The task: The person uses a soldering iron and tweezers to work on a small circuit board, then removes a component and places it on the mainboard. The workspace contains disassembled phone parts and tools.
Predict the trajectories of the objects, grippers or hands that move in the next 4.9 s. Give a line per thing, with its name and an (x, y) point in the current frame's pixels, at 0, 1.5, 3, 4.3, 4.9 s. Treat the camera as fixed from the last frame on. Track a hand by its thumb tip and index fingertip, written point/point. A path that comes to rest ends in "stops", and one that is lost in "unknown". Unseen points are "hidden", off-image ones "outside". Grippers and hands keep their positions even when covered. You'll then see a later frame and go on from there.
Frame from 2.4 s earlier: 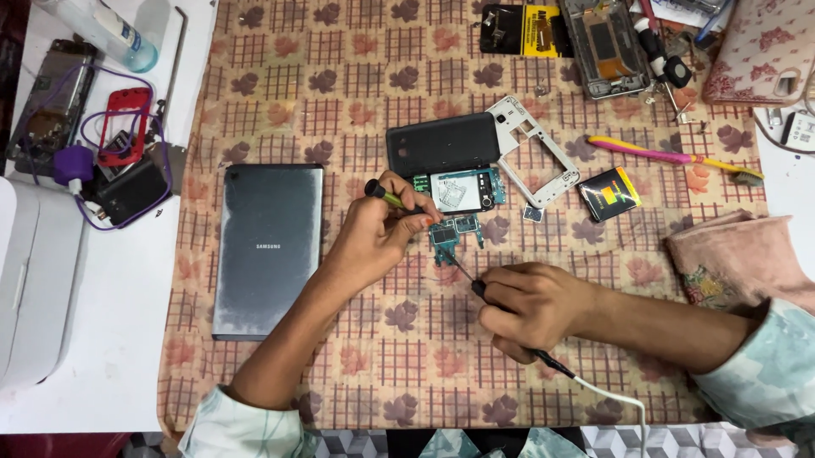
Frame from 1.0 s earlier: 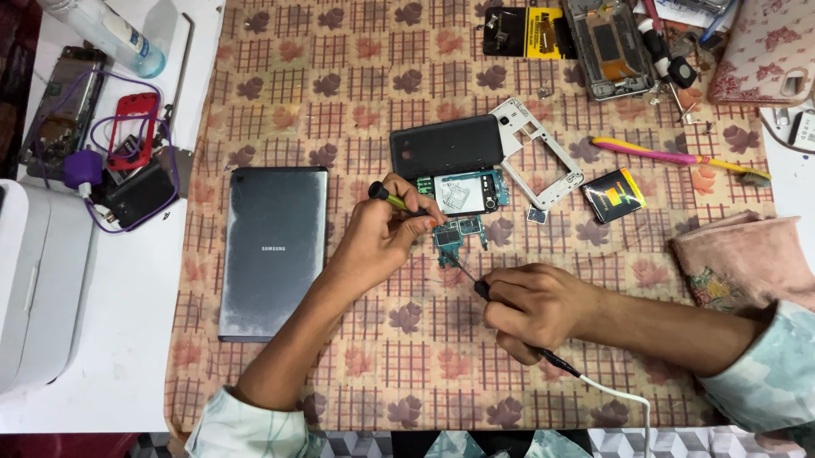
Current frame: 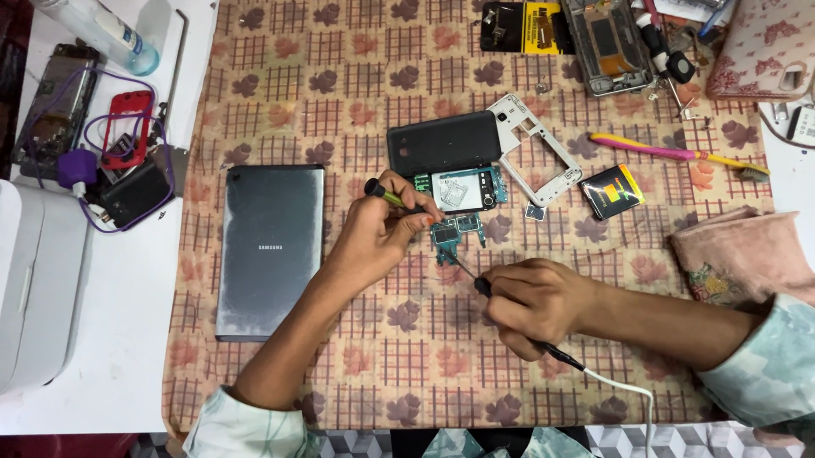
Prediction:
black soldering iron with white cord: (518, 318) (519, 319) (526, 319) (779, 258) outside
green and black screwdriver: (401, 204) (400, 204) (399, 206) (382, 217) (417, 238)
left hand: (419, 221)/(416, 210) (423, 218)/(416, 208) (420, 222)/(415, 211) (407, 201)/(403, 205) (443, 238)/(437, 236)
right hand: (510, 318)/(513, 311) (513, 320)/(516, 311) (526, 335)/(532, 311) (735, 206)/(702, 216) outside

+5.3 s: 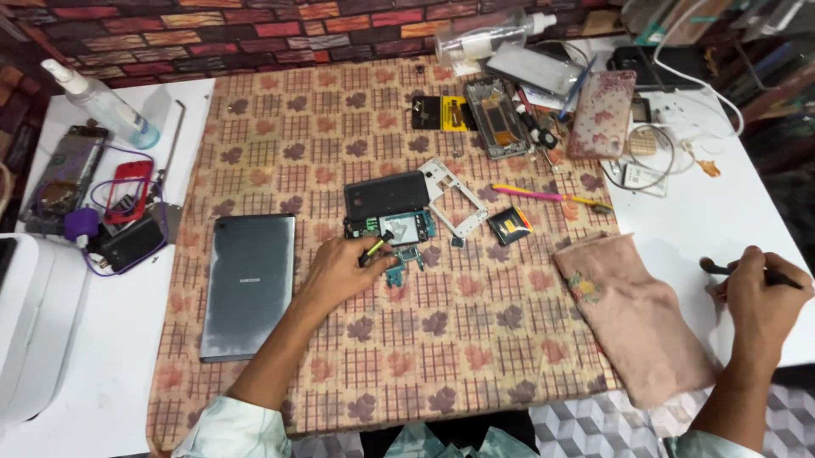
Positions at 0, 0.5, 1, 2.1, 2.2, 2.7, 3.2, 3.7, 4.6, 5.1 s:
black soldering iron with white cord: (758, 274) (758, 270) (730, 269) (730, 269) (730, 269) hidden hidden hidden hidden hidden
green and black screwdriver: (369, 253) (375, 252) (371, 258) (340, 234) (345, 234) (335, 246) (337, 249) (352, 266) (344, 264) (354, 277)
small teal circuit board: (401, 263) (405, 262) (401, 266) (396, 287) (396, 287) (396, 287) (400, 316) (399, 297) (388, 296) (389, 302)
opened phone chassis with white label: (392, 229) (392, 229) (392, 229) (396, 234) (396, 234) (397, 263) (403, 264) (410, 293) (412, 296) (413, 301)
left hand: (390, 263)/(385, 256) (403, 275)/(386, 254) (397, 276)/(382, 263) (330, 248)/(343, 217) (341, 250)/(349, 208) (368, 260)/(350, 251) (365, 275)/(354, 260) (382, 289)/(365, 278) (374, 264)/(353, 281) (381, 297)/(369, 289)
right hand: (751, 266)/(741, 279) (723, 270)/(738, 279) (588, 444)/(590, 430) (416, 255)/(419, 228) (414, 253)/(414, 212) (421, 274)/(409, 247) (406, 331)/(405, 308) (415, 288)/(411, 287) (424, 309)/(422, 310) (423, 313)/(417, 311)

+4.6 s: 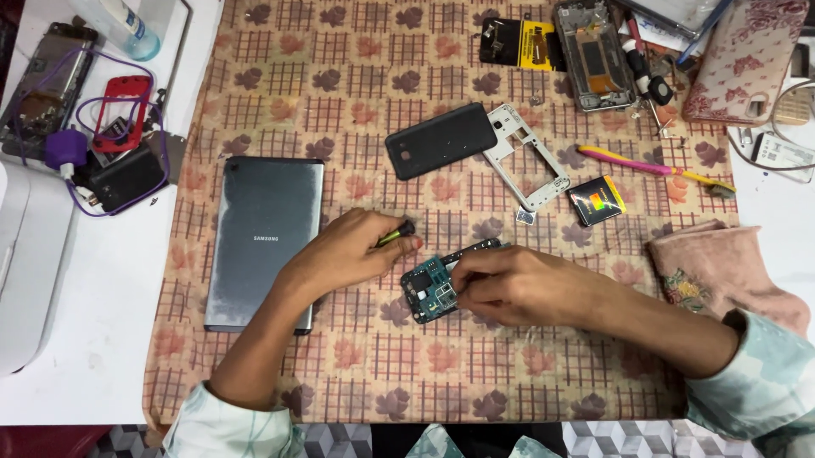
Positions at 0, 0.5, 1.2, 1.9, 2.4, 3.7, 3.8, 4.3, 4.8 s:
green and black screwdriver: (381, 240) (392, 258) (399, 265) (395, 264) (401, 280) (406, 279) stops
small teal circuit board: (433, 285) (435, 294) (441, 305) stops
opened phone chassis with white label: (452, 279) (455, 285) (456, 296) (458, 293) (456, 294) (468, 285) stops
left hand: (418, 245)/(389, 261) (424, 287)/(408, 273) (426, 294)/(411, 279) (411, 293)/(407, 285) (421, 323)/(410, 287) (433, 307)/(423, 271) (435, 294)/(425, 270) (430, 284)/(429, 268) (429, 284)/(430, 268)
right hand: (475, 304)/(473, 306) (474, 310)/(468, 308) (464, 330)/(454, 296) (468, 328)/(443, 289) (463, 322)/(442, 284) (522, 255)/(512, 248) (520, 255)/(510, 255) (501, 245)/(497, 240) (497, 247)/(496, 240)

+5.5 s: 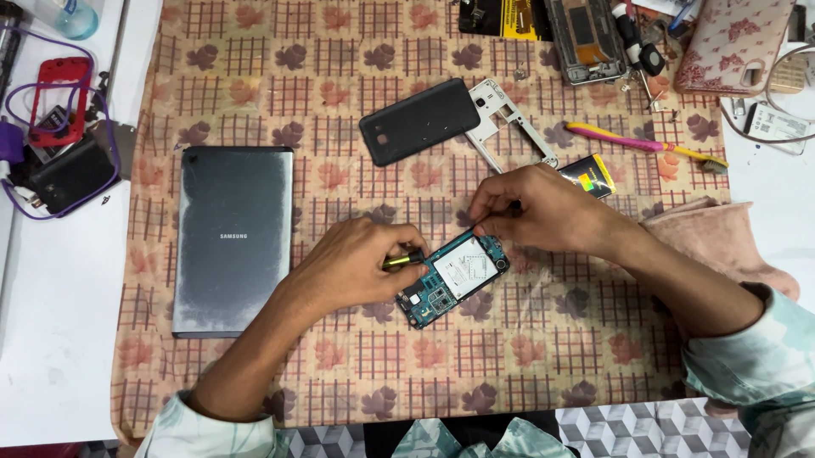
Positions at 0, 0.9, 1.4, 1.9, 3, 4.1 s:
green and black screwdriver: (387, 265) (387, 260) (388, 261) (388, 261) (395, 264) (349, 207)
left hand: (415, 273)/(418, 257) (413, 264)/(418, 255) (412, 262)/(415, 255) (420, 270)/(422, 257) (425, 298)/(427, 250) (363, 197)/(361, 172)
right hand: (482, 235)/(476, 224) (504, 244)/(463, 220) (503, 250)/(471, 236) (505, 251)/(467, 230) (497, 256)/(462, 227) (589, 183)/(577, 151)

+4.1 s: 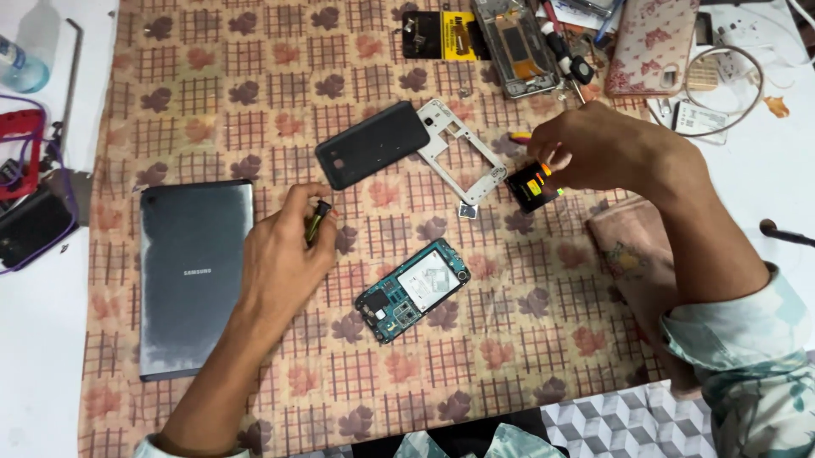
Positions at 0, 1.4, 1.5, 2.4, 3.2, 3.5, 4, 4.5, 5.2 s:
small teal circuit board: (390, 309) (390, 309) (390, 309) (381, 285) (386, 253) (389, 255) (370, 245) (377, 249) (377, 235)
small metal shield cover: (467, 211) (458, 202) (458, 202) (450, 211) (421, 239) (418, 238) (412, 250) (424, 249) (416, 231)
left hand: (323, 218)/(319, 194) (402, 273)/(378, 244) (415, 319)/(377, 258) (392, 314)/(372, 246) (366, 222)/(403, 250) (372, 228)/(399, 256) (393, 260)/(398, 244) (394, 262)/(400, 250) (373, 239)/(385, 212)
right hand: (538, 184)/(524, 156) (466, 207)/(458, 196) (465, 206)/(457, 195) (461, 213)/(449, 205) (444, 242)/(427, 227) (442, 245)/(426, 227) (436, 253)/(422, 249) (440, 243)/(430, 241) (436, 231)/(426, 223)

